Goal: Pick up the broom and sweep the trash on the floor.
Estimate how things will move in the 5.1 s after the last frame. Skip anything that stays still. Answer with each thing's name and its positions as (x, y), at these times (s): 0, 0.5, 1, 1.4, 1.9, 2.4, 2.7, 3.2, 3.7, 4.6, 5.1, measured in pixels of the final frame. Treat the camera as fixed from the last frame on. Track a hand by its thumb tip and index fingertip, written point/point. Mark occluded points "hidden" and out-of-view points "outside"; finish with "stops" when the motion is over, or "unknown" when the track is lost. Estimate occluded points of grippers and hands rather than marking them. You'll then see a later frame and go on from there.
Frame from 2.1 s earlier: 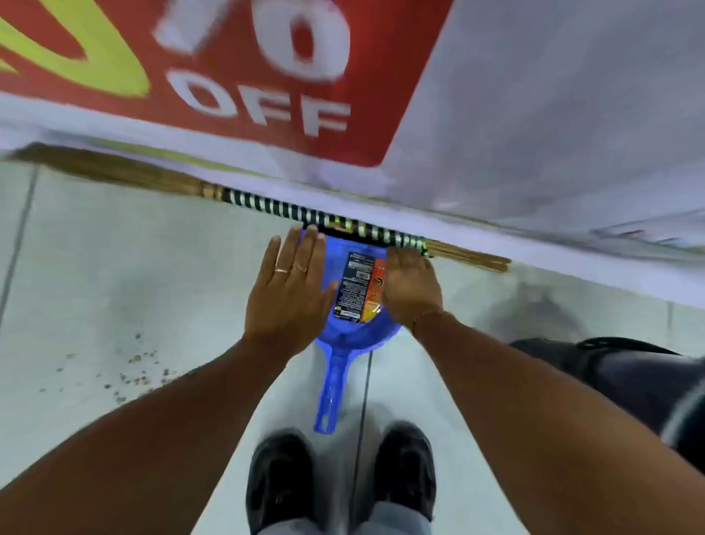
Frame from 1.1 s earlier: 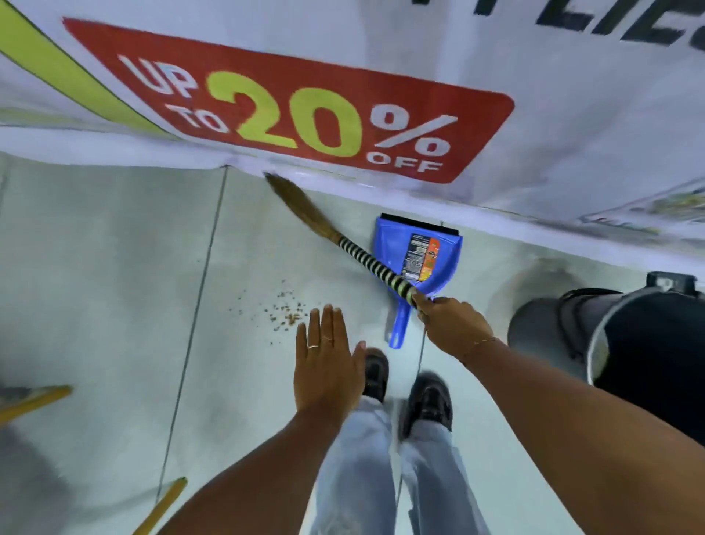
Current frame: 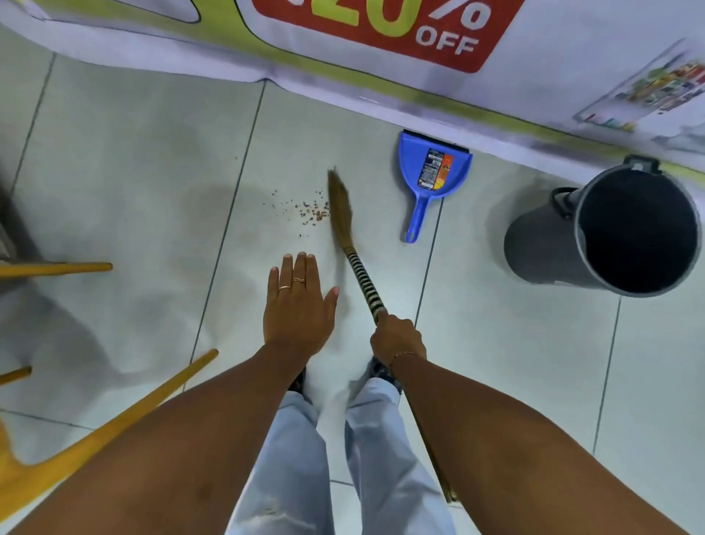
straw broom with striped handle: (360, 274) (295, 250) (253, 320) (219, 283) (320, 168) (339, 165) (343, 104) (298, 107) (350, 140) (284, 276) (336, 216)
small pile of brown crumbs: (312, 211) (283, 205) (283, 205) (283, 205) (283, 205) (283, 205) (283, 205) (283, 205) (287, 206) (281, 207) (271, 211)
left hand: (331, 287)/(304, 254) (251, 282)/(228, 247) (204, 313)/(182, 281) (169, 279)/(146, 247) (245, 221)/(225, 197) (327, 200)/(309, 205) (333, 192)/(314, 200) (316, 187)/(300, 199) (327, 195)/(315, 204) (231, 310)/(224, 302) (298, 275)/(282, 272)
right hand: (381, 326)/(381, 322) (324, 331)/(329, 310) (259, 367)/(264, 371) (228, 325)/(231, 330) (343, 224)/(350, 224) (393, 237)/(383, 230) (413, 197)/(401, 176) (354, 143)/(345, 142) (447, 191)/(419, 181) (323, 334)/(326, 321) (383, 320)/(390, 294)

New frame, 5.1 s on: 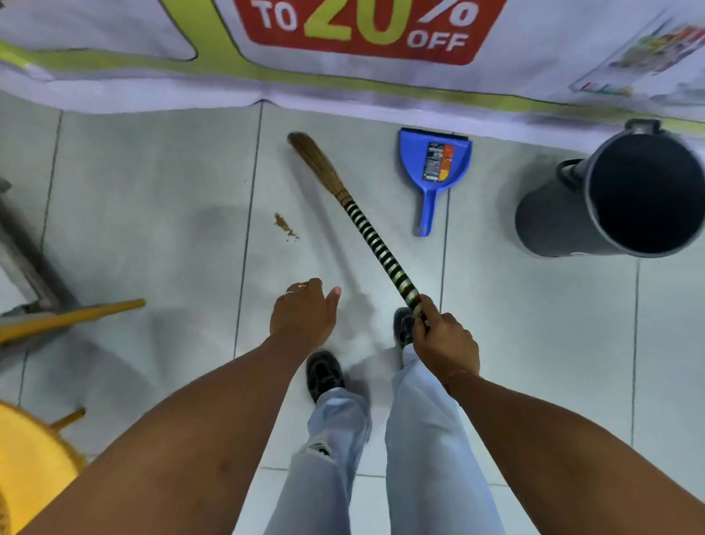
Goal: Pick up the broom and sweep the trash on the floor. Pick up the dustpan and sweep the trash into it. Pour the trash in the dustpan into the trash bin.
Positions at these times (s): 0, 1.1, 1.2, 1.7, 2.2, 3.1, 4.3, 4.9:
straw broom with striped handle: (366, 229) (488, 209) (489, 209) (419, 206) (337, 236) (351, 299) (369, 259) (521, 287)
blue plastic dustpan: (434, 165) (429, 167) (427, 175) (346, 211) (243, 268) (242, 261) (252, 245) (545, 204)
small pile of brown crumbs: (284, 225) (284, 225) (284, 225) (284, 225) (284, 225) (253, 246) (248, 230) (540, 192)
left hand: (334, 288)/(317, 286) (431, 213)/(418, 203) (431, 219)/(416, 210) (339, 271)/(320, 263) (230, 316)/(209, 308) (205, 300)/(200, 274) (259, 309)/(238, 300) (505, 231)/(503, 207)
right hand: (418, 318)/(420, 293) (486, 276)/(493, 273) (492, 278)/(499, 272) (433, 261)/(446, 267) (353, 281)/(365, 278) (370, 336)/(371, 339) (381, 318)/(395, 298) (539, 356)/(544, 328)

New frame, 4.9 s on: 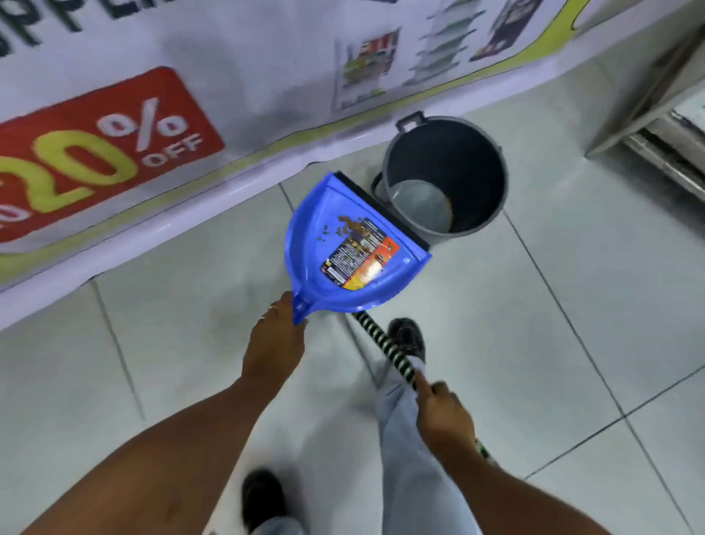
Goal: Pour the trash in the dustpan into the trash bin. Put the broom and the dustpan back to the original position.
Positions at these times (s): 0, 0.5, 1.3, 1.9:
straw broom with striped handle: (377, 334) (410, 301) (210, 234) (204, 236)
blue plastic dustpan: (348, 252) (455, 161) (153, 307) (227, 288)
left hand: (309, 313)/(298, 288) (419, 195)/(419, 225) (171, 386)/(162, 380) (245, 332)/(236, 334)
right hand: (422, 398)/(417, 363) (462, 355)/(451, 327) (262, 232)/(250, 225) (253, 217)/(243, 212)

